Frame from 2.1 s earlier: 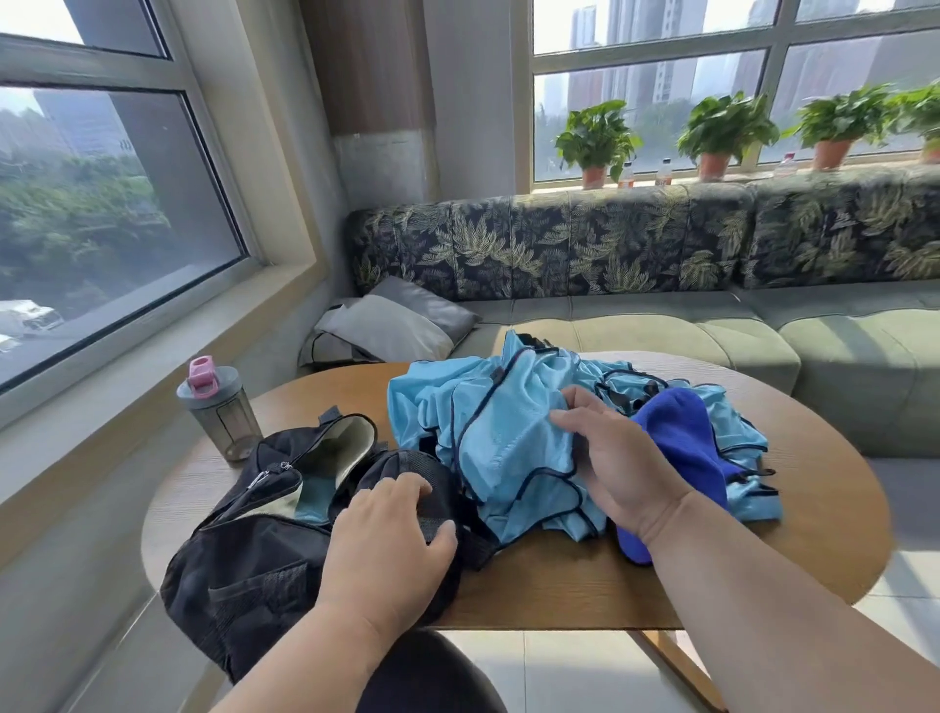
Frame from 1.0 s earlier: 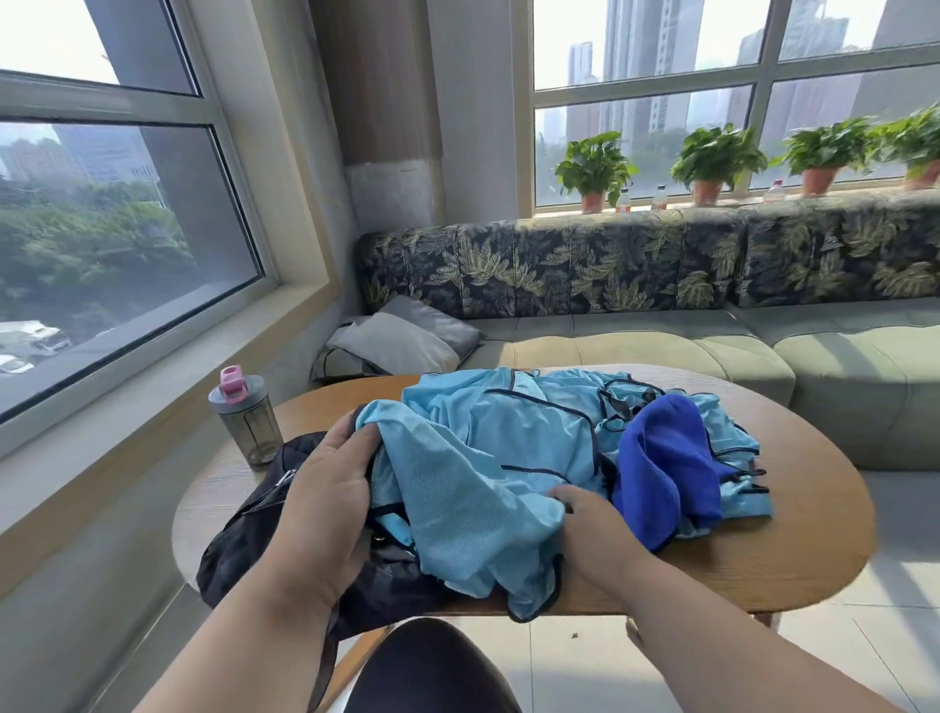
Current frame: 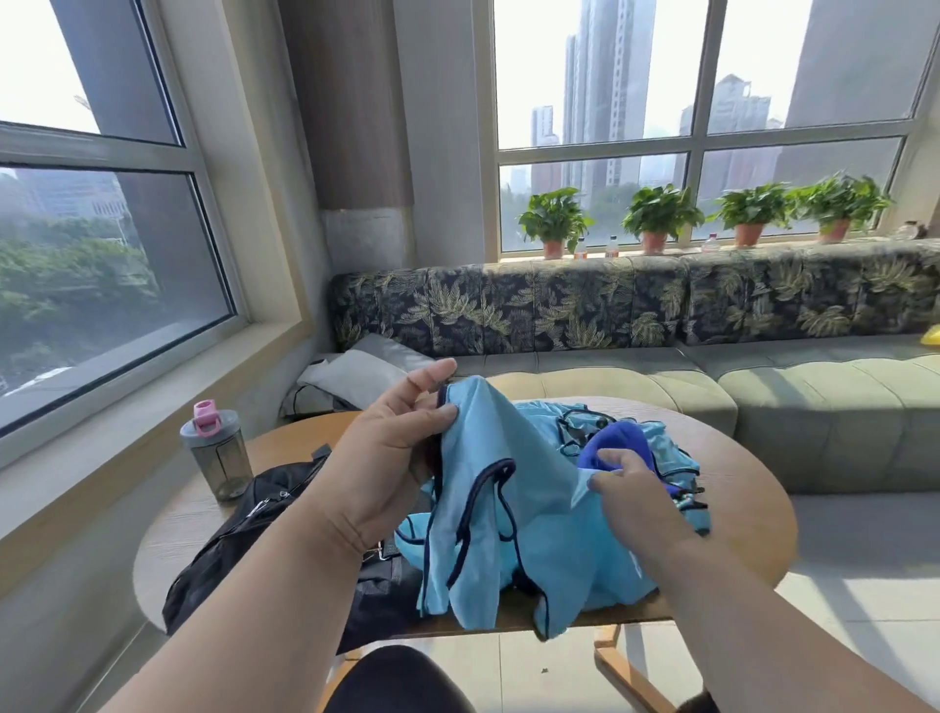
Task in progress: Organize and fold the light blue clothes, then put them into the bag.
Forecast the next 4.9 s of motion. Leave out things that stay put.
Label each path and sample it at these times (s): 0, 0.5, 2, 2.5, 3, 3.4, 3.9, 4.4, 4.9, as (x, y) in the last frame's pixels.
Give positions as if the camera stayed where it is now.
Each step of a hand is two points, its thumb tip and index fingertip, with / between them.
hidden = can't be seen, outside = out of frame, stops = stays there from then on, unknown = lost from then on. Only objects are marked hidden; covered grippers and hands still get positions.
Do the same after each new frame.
light blue sports vest with black trim: (514, 515) (504, 516) (504, 534) (529, 573) (500, 574) (499, 571) (487, 572) (485, 575) (506, 559)
left hand: (456, 415)/(462, 371) (485, 412)/(490, 344) (425, 457)/(413, 419) (526, 506)/(536, 516) (478, 466)/(500, 480) (483, 487)/(505, 498) (470, 466)/(478, 493) (470, 473)/(505, 484) (464, 460)/(487, 474)
right hand: (588, 476)/(591, 457) (498, 464)/(525, 443) (562, 445)/(585, 423) (546, 455)/(543, 435) (511, 484)/(494, 516) (532, 494)/(488, 505) (530, 486)/(518, 503) (491, 508)/(462, 531) (539, 450)/(500, 428)

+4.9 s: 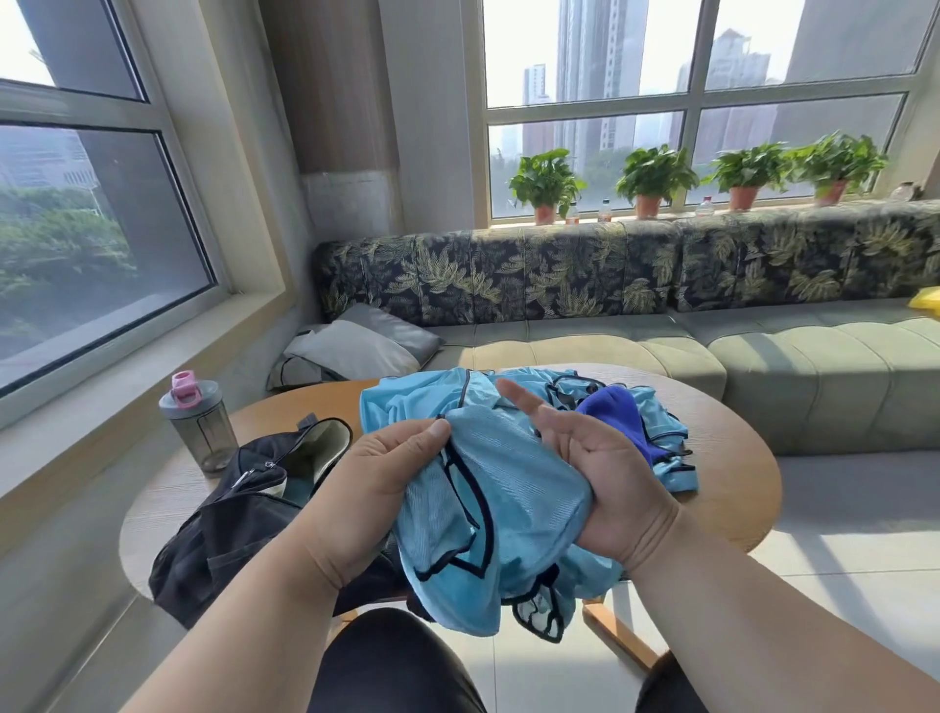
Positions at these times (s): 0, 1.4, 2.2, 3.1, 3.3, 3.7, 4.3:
light blue sports vest with black trim: (492, 522) (491, 540) (487, 544) (492, 554) (493, 545) (503, 513) (532, 499)
left hand: (448, 424)/(472, 438) (446, 436)/(474, 450) (455, 439)/(458, 435) (427, 423)/(429, 392) (440, 442)/(432, 394) (419, 388)/(394, 399) (459, 365)/(486, 345)
right hand: (526, 412)/(486, 391) (532, 409)/(509, 378) (525, 429)/(520, 415) (480, 491)/(469, 428) (486, 437)/(483, 436) (504, 386)/(493, 389) (531, 321)/(517, 315)

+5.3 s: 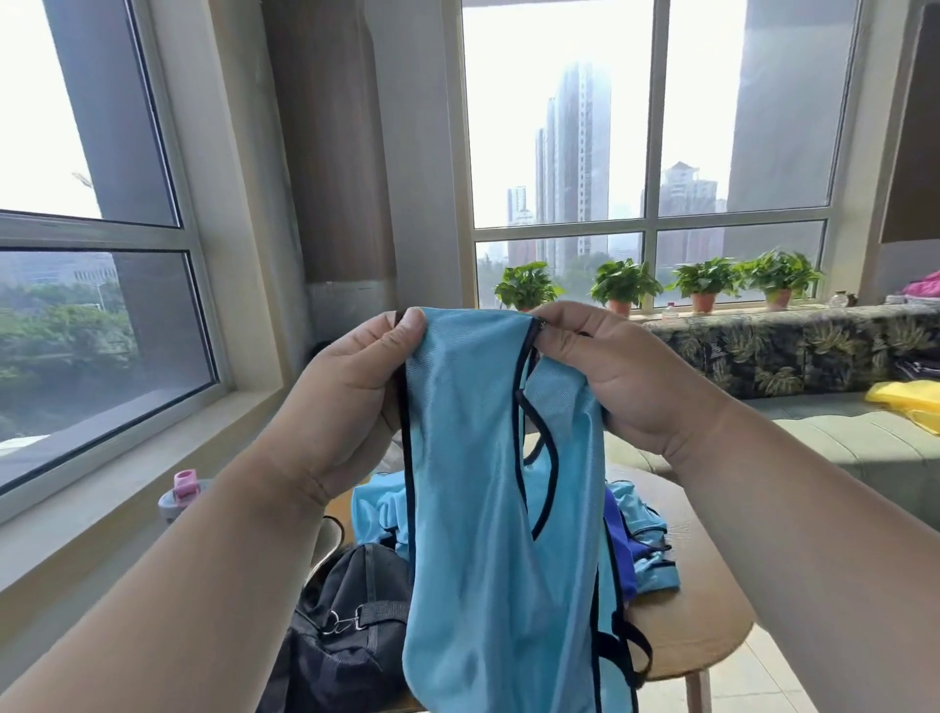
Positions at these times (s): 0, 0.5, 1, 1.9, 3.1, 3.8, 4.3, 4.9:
light blue sports vest with black trim: (499, 544) (480, 565) (462, 568) (492, 599) (492, 604) (496, 609) (458, 612) (431, 626)
left hand: (418, 315)/(443, 330) (320, 281)/(339, 294) (265, 370)/(273, 377) (473, 443)/(459, 430) (431, 461)/(437, 444) (463, 471)/(465, 462) (454, 467)/(425, 459) (379, 466)/(358, 466)
right hand: (531, 332)/(521, 330) (577, 276)/(578, 286) (623, 341)/(619, 351) (488, 431)/(491, 431) (501, 472)/(485, 476) (502, 465)/(472, 466) (465, 591)/(459, 574) (473, 654)/(504, 650)

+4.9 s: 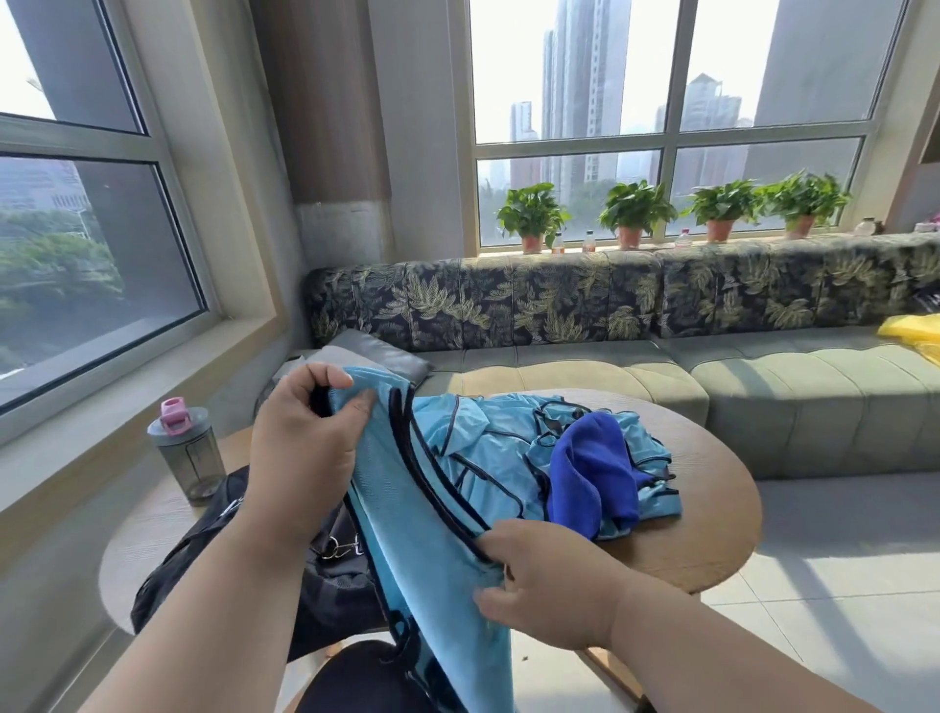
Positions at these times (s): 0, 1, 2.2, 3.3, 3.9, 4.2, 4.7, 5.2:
light blue sports vest with black trim: (433, 559) (506, 555) (479, 554) (474, 577) (530, 565) (523, 578) (489, 558) (476, 547)
left hand: (372, 392)/(348, 391) (383, 450)/(422, 435) (425, 440)/(438, 408) (363, 455)/(394, 444) (449, 496)/(519, 547) (447, 501)/(479, 501) (428, 475)/(420, 453) (397, 462)/(408, 444)
right hand: (477, 584)/(511, 581) (534, 442)/(513, 424) (517, 491)/(474, 510) (505, 506)/(462, 498) (556, 465)/(521, 454) (551, 476)/(523, 470) (539, 479)/(529, 467) (524, 501)/(518, 476)

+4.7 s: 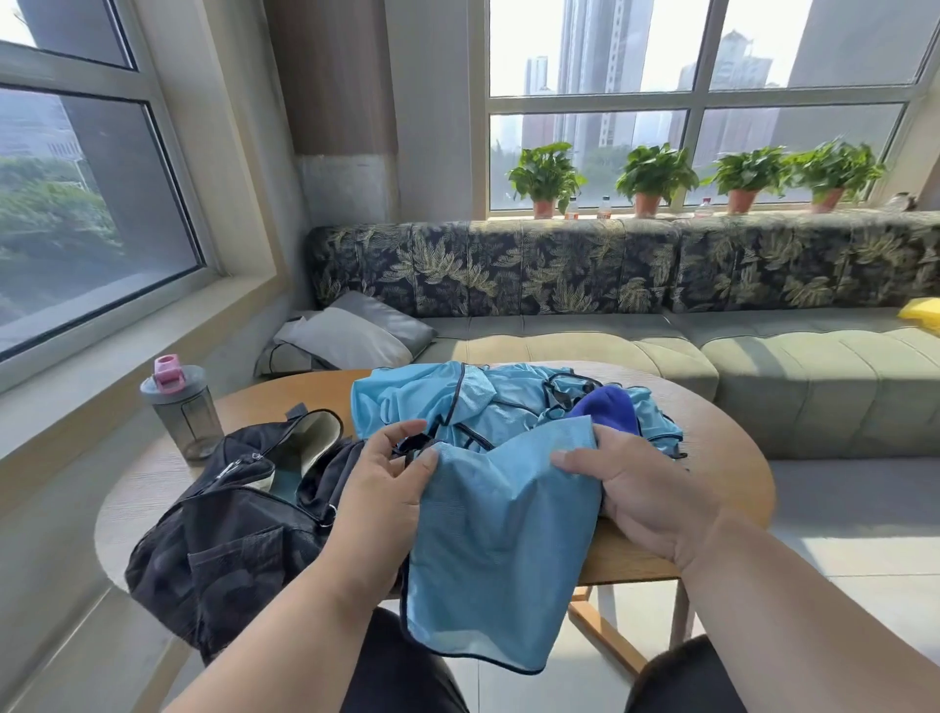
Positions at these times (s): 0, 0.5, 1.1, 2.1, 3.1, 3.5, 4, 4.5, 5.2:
light blue sports vest with black trim: (496, 537) (483, 526) (504, 533) (499, 559) (497, 335) (495, 502) (522, 550) (527, 540) (529, 540)
left hand: (433, 448)/(425, 424) (400, 434)/(413, 415) (399, 444)/(411, 425) (428, 496)/(413, 488) (408, 270)/(422, 274) (421, 554)/(440, 539) (455, 561)/(458, 567) (455, 490)/(459, 487) (507, 542)/(502, 508)
right hand: (553, 456)/(541, 443) (536, 480)/(530, 453) (572, 425)/(569, 409) (593, 463)/(590, 481) (592, 252)/(583, 264) (574, 526)/(573, 539) (610, 524)/(610, 544) (582, 475)/(582, 494) (562, 493)/(573, 477)

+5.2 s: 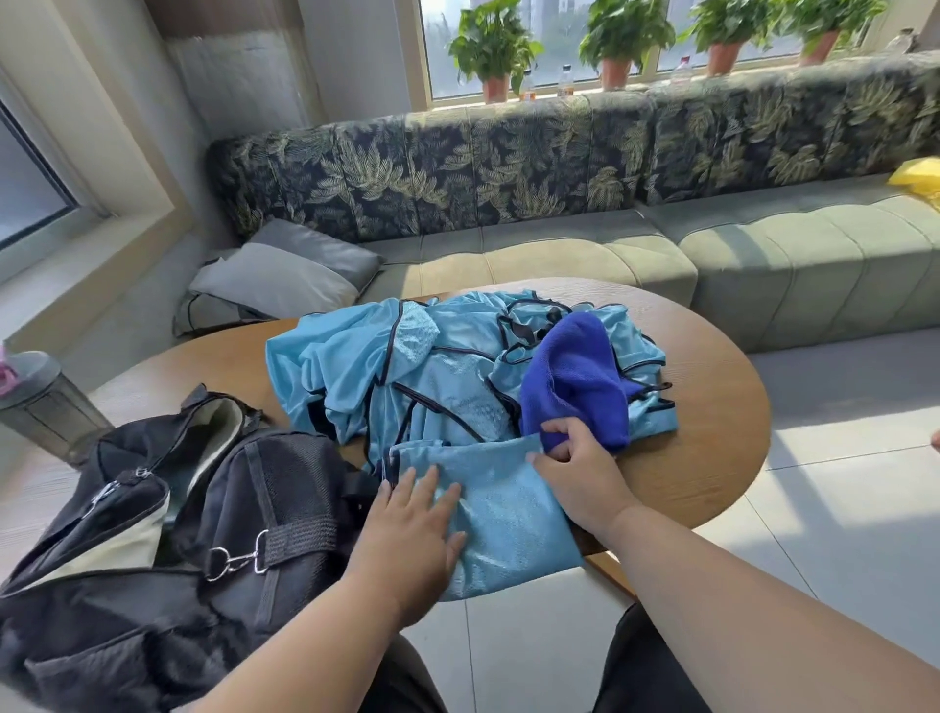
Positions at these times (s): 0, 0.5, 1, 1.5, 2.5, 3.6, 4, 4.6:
light blue sports vest with black trim: (492, 515) (480, 520) (481, 525) (511, 545) (450, 547) (450, 543) (460, 539) (466, 543)
left hand: (465, 525)/(458, 479) (457, 548)/(452, 482) (465, 555)/(449, 489) (463, 535)/(485, 456) (415, 574)/(419, 577) (387, 537)/(391, 563) (402, 538)/(399, 546) (408, 589)/(422, 551)
right hand: (527, 453)/(540, 432) (534, 515)/(570, 505) (523, 534)/(541, 530) (539, 488)/(477, 470) (507, 563)/(516, 544) (494, 516)/(518, 500) (514, 515)/(535, 524) (528, 523)/(533, 523)

